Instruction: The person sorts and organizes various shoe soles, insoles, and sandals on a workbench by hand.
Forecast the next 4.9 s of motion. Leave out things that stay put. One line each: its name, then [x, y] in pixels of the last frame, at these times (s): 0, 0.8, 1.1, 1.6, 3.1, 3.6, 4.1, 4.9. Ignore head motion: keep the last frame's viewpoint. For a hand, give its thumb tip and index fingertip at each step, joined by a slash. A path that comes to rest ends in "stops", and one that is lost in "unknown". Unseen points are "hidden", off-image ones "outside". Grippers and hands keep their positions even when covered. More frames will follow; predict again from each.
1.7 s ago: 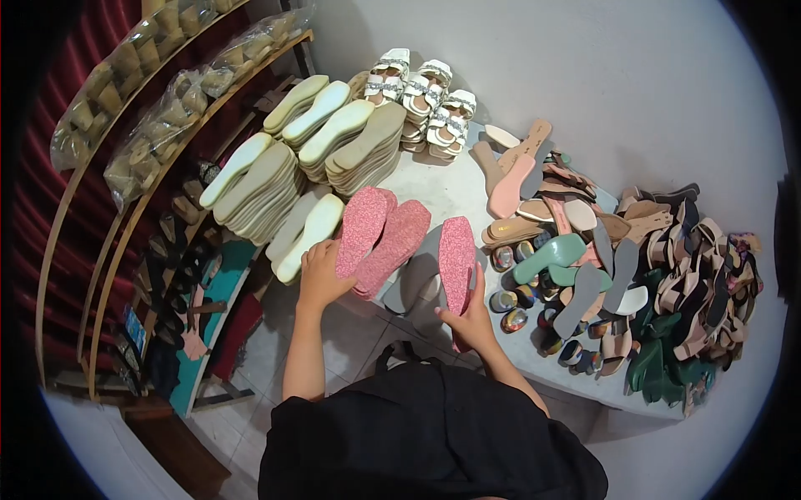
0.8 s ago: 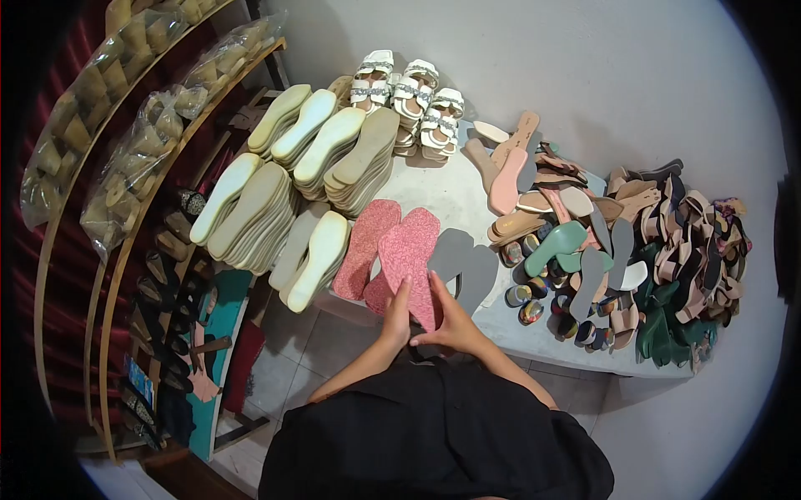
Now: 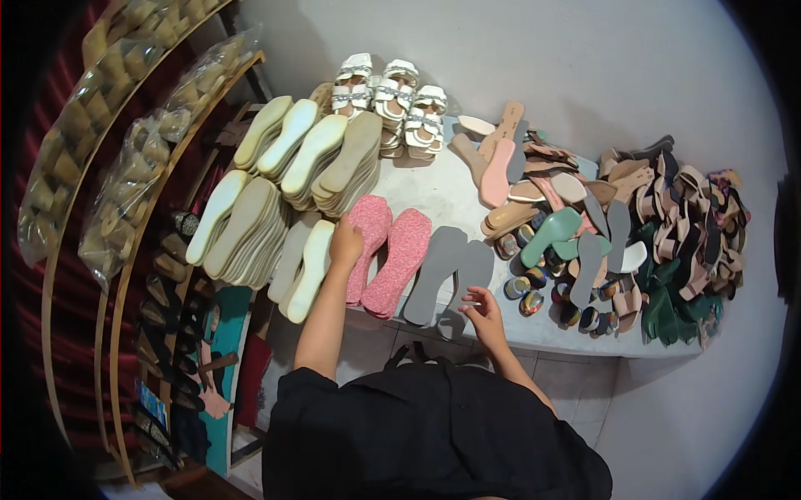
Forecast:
gray insole: [586, 270] [586, 270] [590, 259] [481, 264] [478, 274] [497, 280] stops
gray insole: [618, 235] [618, 235] [618, 235] [618, 235] [620, 234] [610, 224] [610, 218] [618, 230]
gray insole: [596, 210] [596, 210] [596, 210] [596, 210] [596, 210] [596, 210] [596, 210] [615, 199]
left hand: [356, 227]/[347, 213] [386, 237]/[373, 217] [453, 259]/[446, 240] [489, 285]/[481, 274] [476, 310]/[458, 287] [529, 295]/[520, 282] [583, 265]/[585, 257] [610, 243]/[600, 228]
right hand: [463, 308]/[468, 288] [564, 289]/[591, 273] [578, 291]/[602, 276] [476, 317]/[502, 285] [611, 269]/[625, 255] [605, 242]/[621, 221] [606, 241]/[612, 214] [627, 236]/[625, 225]

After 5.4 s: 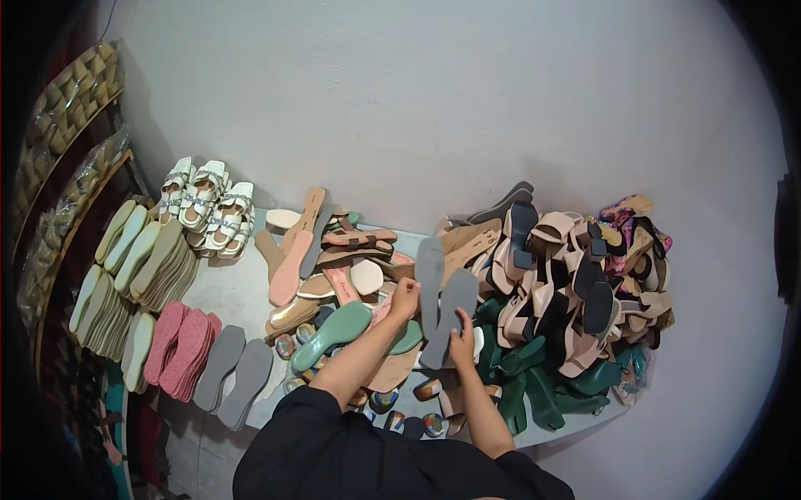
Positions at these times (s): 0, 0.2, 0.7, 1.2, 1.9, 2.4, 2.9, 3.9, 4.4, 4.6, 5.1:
gray insole: [451, 315] [460, 329] [365, 348] [256, 391] [259, 388] [259, 382] [261, 378] [247, 375] stops
gray insole: [429, 284] [388, 270] [213, 379] [228, 370] [220, 363] stops
left hand: [417, 282]/[415, 285] [372, 277]/[374, 277] [217, 383]/[201, 376] [228, 383]/[201, 356] [215, 392]/[204, 372] [219, 386]/[205, 366] [233, 419]/[219, 389] [239, 416]/[229, 387] [324, 401]/[326, 386] [368, 395]/[367, 376] [390, 361]/[387, 333]
right hand: [454, 332]/[459, 309] [459, 348]/[488, 322] [380, 349]/[376, 337] [267, 387]/[274, 379] [271, 394]/[279, 386] [264, 384]/[274, 380] [278, 375]/[296, 360] [252, 391]/[273, 370] [373, 414]/[380, 398] [421, 412]/[428, 396] [431, 332]/[435, 315]

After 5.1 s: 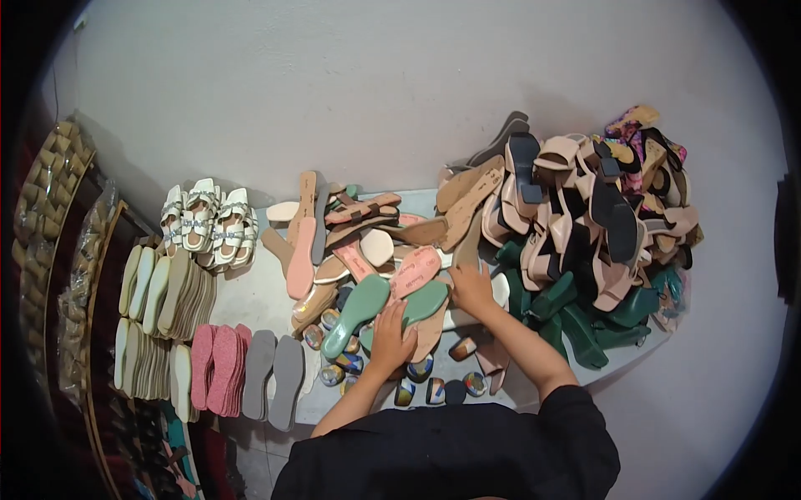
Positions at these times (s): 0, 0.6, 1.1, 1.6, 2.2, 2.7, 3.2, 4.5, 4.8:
gray insole with tan back: [463, 184] [463, 184] [444, 211] [416, 207] [367, 321] [312, 382] [254, 372] [240, 366] hidden
gray insole with tan back: [472, 204] [472, 204] [440, 208] [413, 202] [378, 316] [407, 315] [363, 361] [273, 376] [261, 376]
left hand: [414, 330]/[404, 302] [398, 320]/[382, 297] [393, 304]/[387, 290] [425, 265]/[401, 245] [319, 319]/[377, 287] [315, 381]/[324, 348] [271, 383]/[240, 372] [253, 401]/[240, 385] [246, 421]/[237, 406]
right hand: [452, 289]/[452, 271] [461, 186]/[447, 161] [465, 193]/[462, 185] [438, 235]/[437, 218] [405, 366]/[412, 322] [398, 388]/[407, 350] [366, 412]/[379, 379] [265, 418]/[277, 398] [263, 409]/[259, 396]

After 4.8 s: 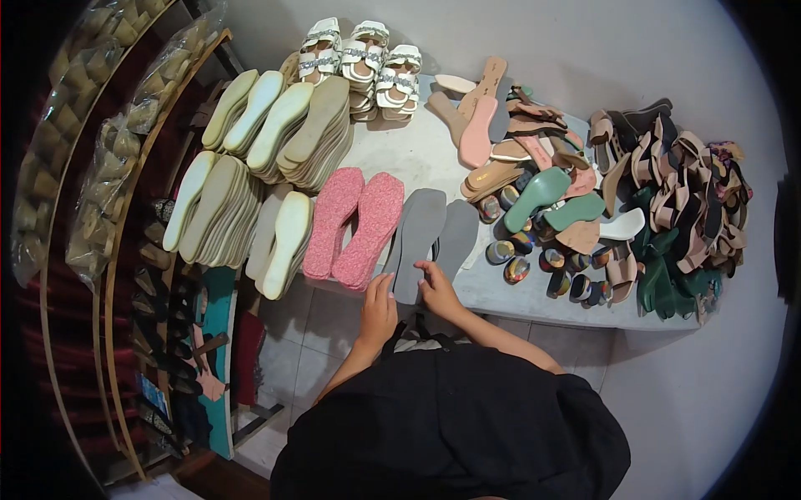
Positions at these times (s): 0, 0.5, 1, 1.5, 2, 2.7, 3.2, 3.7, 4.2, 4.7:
gray insole: [456, 240] [456, 240] [443, 262] [446, 260] [440, 251] stops
gray insole: hidden hidden hidden hidden hidden hidden [564, 148] [578, 142] [650, 152] [650, 183]
gray insole: [499, 115] [499, 115] [499, 115] [499, 115] [499, 115] [499, 115] [499, 115] [499, 115] [499, 97] [540, 188]
tan curved sole: [563, 152] [563, 152] [563, 152] [563, 152] [563, 152] [563, 152] [559, 154] [546, 144] [552, 148] [552, 148]
left hand: [395, 297]/[390, 275] [411, 294]/[398, 265] [411, 287]/[399, 256] [420, 283]/[411, 254] [557, 240]/[562, 219] [581, 181]/[586, 157] [562, 167]/[558, 158] [523, 138]/[517, 132] [503, 122]/[496, 121] [518, 172]/[530, 169]
right hand: [419, 282]/[417, 265] [416, 274]/[414, 262] [443, 202]/[450, 190] [449, 220]/[461, 195] [603, 227]/[605, 211] [575, 158]/[573, 148] [561, 158]/[566, 144] [577, 147]/[579, 141] [675, 166]/[674, 168] [680, 210]/[677, 206]

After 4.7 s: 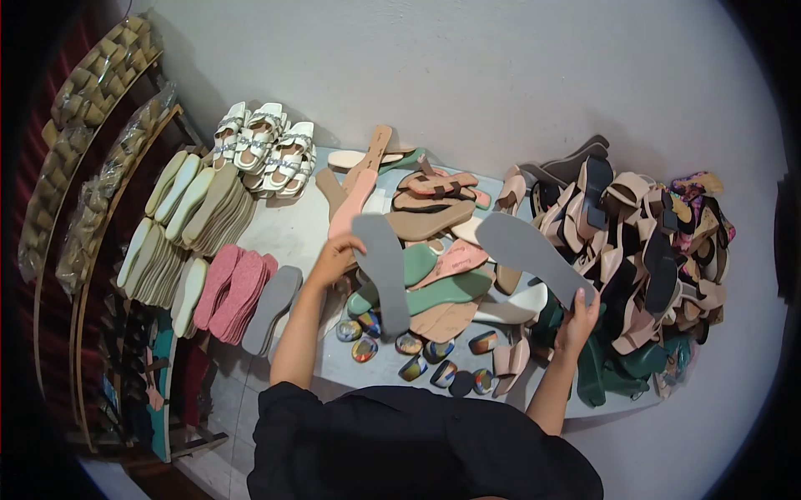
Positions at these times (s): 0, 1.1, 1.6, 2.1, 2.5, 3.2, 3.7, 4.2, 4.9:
gray insole: [534, 256] [417, 326] [409, 321] [356, 325] [342, 340] [306, 331] [301, 322] stops
gray insole: [384, 270] [391, 312] [325, 294] [298, 315] [300, 313] [271, 336] hidden hidden hidden
left hand: [349, 255]/[362, 252] [396, 331]/[378, 318] [320, 320]/[308, 297] [301, 344]/[279, 314] [304, 342]/[284, 316] [263, 358]/[254, 336] [285, 371]/[272, 342] [284, 371]/[273, 343] [306, 349]/[296, 321]
right hand: [581, 289]/[582, 283] [415, 376]/[416, 349] [391, 371]/[399, 344] [342, 374]/[349, 347] [333, 382]/[338, 358] [301, 355]/[301, 352] [303, 341]/[304, 353] [299, 341]/[306, 346] [347, 355]/[349, 355]

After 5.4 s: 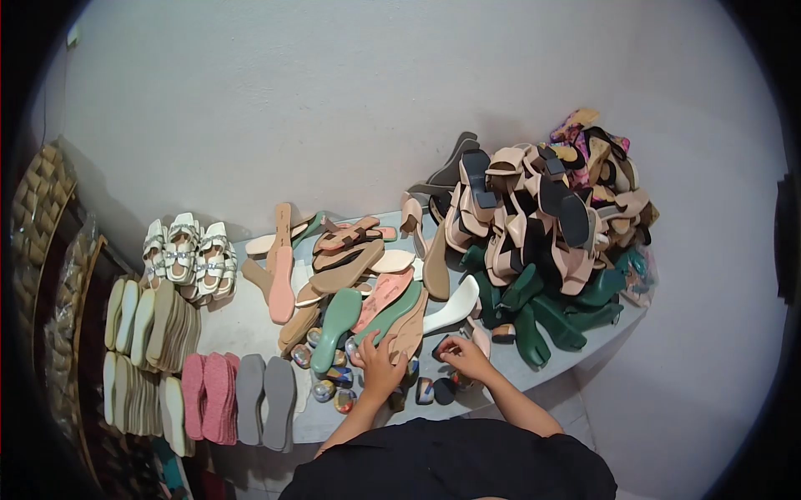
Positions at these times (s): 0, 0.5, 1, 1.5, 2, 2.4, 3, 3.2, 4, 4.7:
gray insole: [451, 160] [451, 160] [451, 160] [457, 160] [414, 165] [386, 267] [388, 325] [373, 347] [360, 365] [355, 376]
gray insole: [453, 170] [453, 170] [453, 170] [461, 164] [432, 182] [391, 298] [281, 402] [247, 404] [239, 393] [242, 391]
left hand: [404, 356]/[394, 338] [405, 307]/[388, 287] [409, 307]/[393, 286] [408, 306]/[392, 287] [397, 293]/[379, 275] [409, 318]/[358, 297] [308, 419]/[264, 408] [270, 424]/[233, 410] [257, 417]/[232, 404] [258, 409]/[233, 397]
right hand: [440, 356]/[440, 348] [430, 198]/[429, 193] [427, 185]/[428, 177] [431, 192]/[433, 191] [423, 163]/[425, 170] [414, 258]/[401, 257] [420, 299]/[402, 293] [398, 319]/[382, 314] [381, 342]/[370, 339] [378, 354]/[367, 350]

